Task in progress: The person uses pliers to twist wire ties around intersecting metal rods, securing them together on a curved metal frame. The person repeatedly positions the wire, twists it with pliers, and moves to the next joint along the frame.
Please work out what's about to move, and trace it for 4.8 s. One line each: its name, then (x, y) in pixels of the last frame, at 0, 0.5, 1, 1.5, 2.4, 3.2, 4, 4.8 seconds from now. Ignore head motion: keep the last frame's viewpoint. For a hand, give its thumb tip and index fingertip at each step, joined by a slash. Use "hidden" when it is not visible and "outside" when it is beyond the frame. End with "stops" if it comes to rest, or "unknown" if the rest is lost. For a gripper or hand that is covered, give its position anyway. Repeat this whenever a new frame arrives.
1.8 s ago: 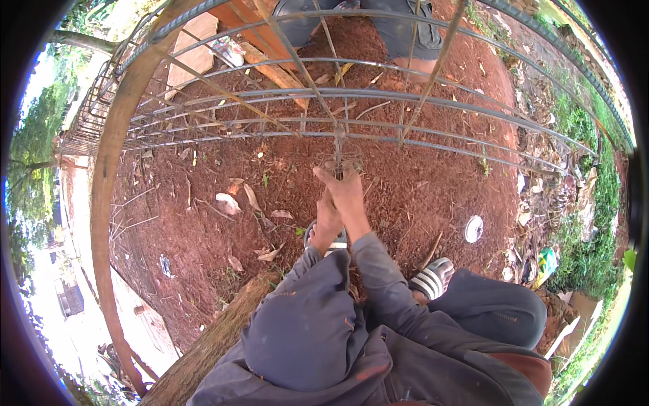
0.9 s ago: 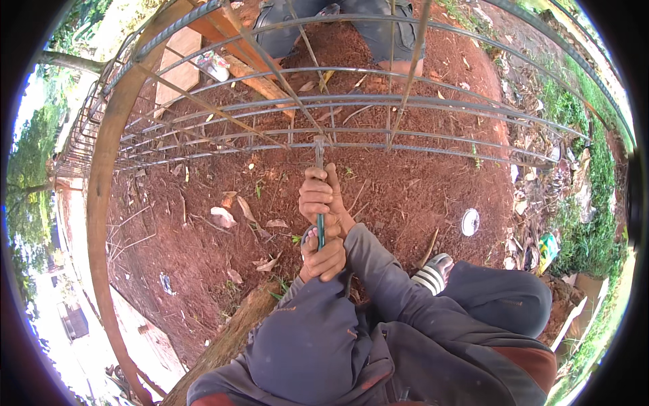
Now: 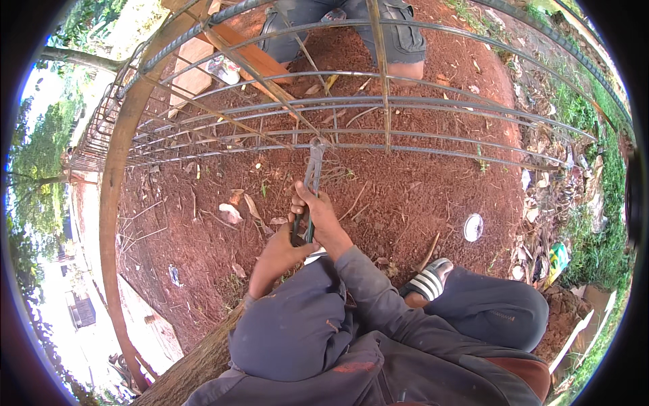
green-handled pliers: (309, 190) (314, 189) (307, 192) (316, 191) (299, 210) (261, 221) stops
thin tie wire: (322, 159) (300, 157) (311, 154) (322, 151) (317, 170) (324, 174) (396, 187) (437, 191)
left hand: (305, 240)/(300, 231) (315, 238)/(319, 239) (295, 225)/(286, 216) (322, 226)/(325, 230) (295, 251)/(302, 224) (320, 171)/(321, 161) (398, 202)/(390, 189) (443, 203)/(438, 186)
right hand: (295, 184)/(291, 193) (320, 189)/(291, 188) (290, 206)/(278, 196) (321, 201)/(296, 188) (322, 164)/(313, 161) (343, 181)/(341, 170) (436, 155)/(428, 142) (454, 159)/(453, 151)

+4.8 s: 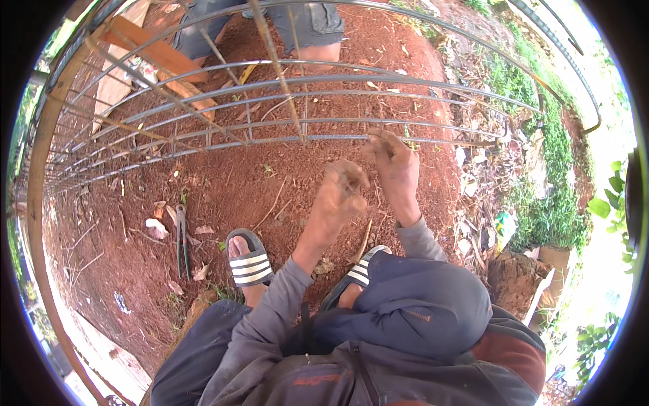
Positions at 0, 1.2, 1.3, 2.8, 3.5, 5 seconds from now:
thin tie wire: (358, 178) (339, 176) (337, 177) (296, 117) (299, 124) (312, 142)
left hand: (364, 190)/(357, 172) (343, 184)/(343, 187) (340, 193)/(344, 195) (295, 102)/(291, 101) (304, 120)/(300, 123) (305, 132)/(297, 138)
right hand: (374, 141)/(374, 133) (343, 153)/(342, 143) (338, 156)/(336, 147) (313, 143)/(308, 134) (314, 146)/(303, 134) (322, 138)/(320, 146)

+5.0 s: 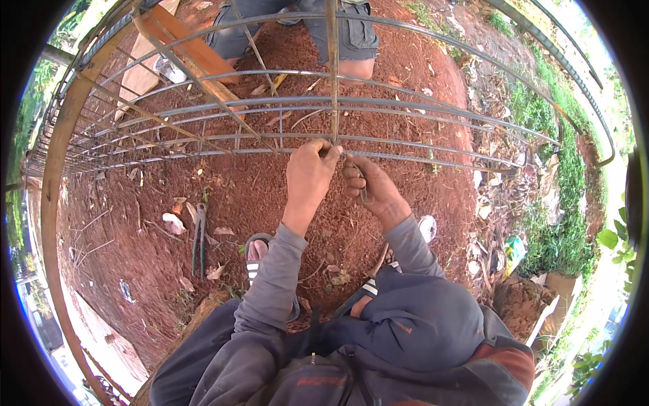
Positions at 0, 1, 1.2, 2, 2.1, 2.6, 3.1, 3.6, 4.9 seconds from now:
green-handled pliers: (200, 238) (200, 238) (198, 239) (213, 237) (232, 224) (339, 199) (343, 188) (345, 193) (337, 210)
thin tie wire: (347, 159) (326, 172) (326, 172) (326, 172) (326, 172) (326, 172) (330, 157) stops
left hand: (338, 148)/(328, 153) (220, 225)/(199, 221) (215, 242)/(197, 237) (201, 237)/(197, 236) (216, 232)/(214, 232) (302, 209)/(307, 212) (319, 194)/(325, 197) (326, 196)/(332, 196) (337, 249)/(345, 239)
right hand: (353, 155)/(350, 162) (381, 156)/(356, 176) (366, 164)/(346, 183) (316, 217)/(311, 222) (307, 218)/(301, 208) (349, 200)/(333, 211) (349, 178)/(331, 189) (350, 180)/(332, 191) (336, 195)/(325, 211)

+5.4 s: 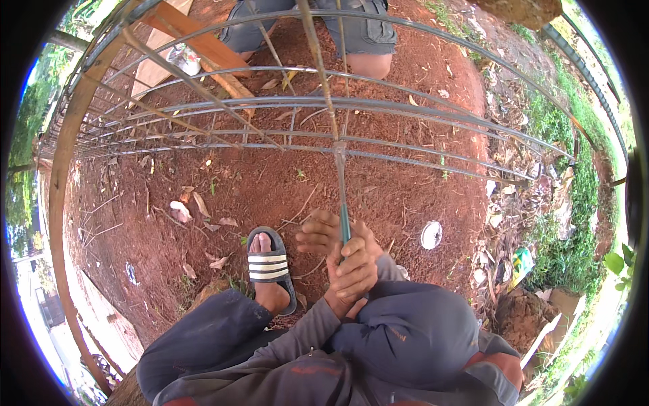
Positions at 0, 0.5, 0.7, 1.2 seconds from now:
green-handled pliers: (343, 203) (325, 200) (327, 195) (338, 193)
left hand: (336, 239)/(342, 252) (326, 256)/(325, 240) (336, 241)/(307, 221) (345, 226)/(344, 214)
right hand: (356, 217)/(323, 226) (310, 192)/(313, 207) (311, 192)/(311, 205) (326, 205)/(339, 195)

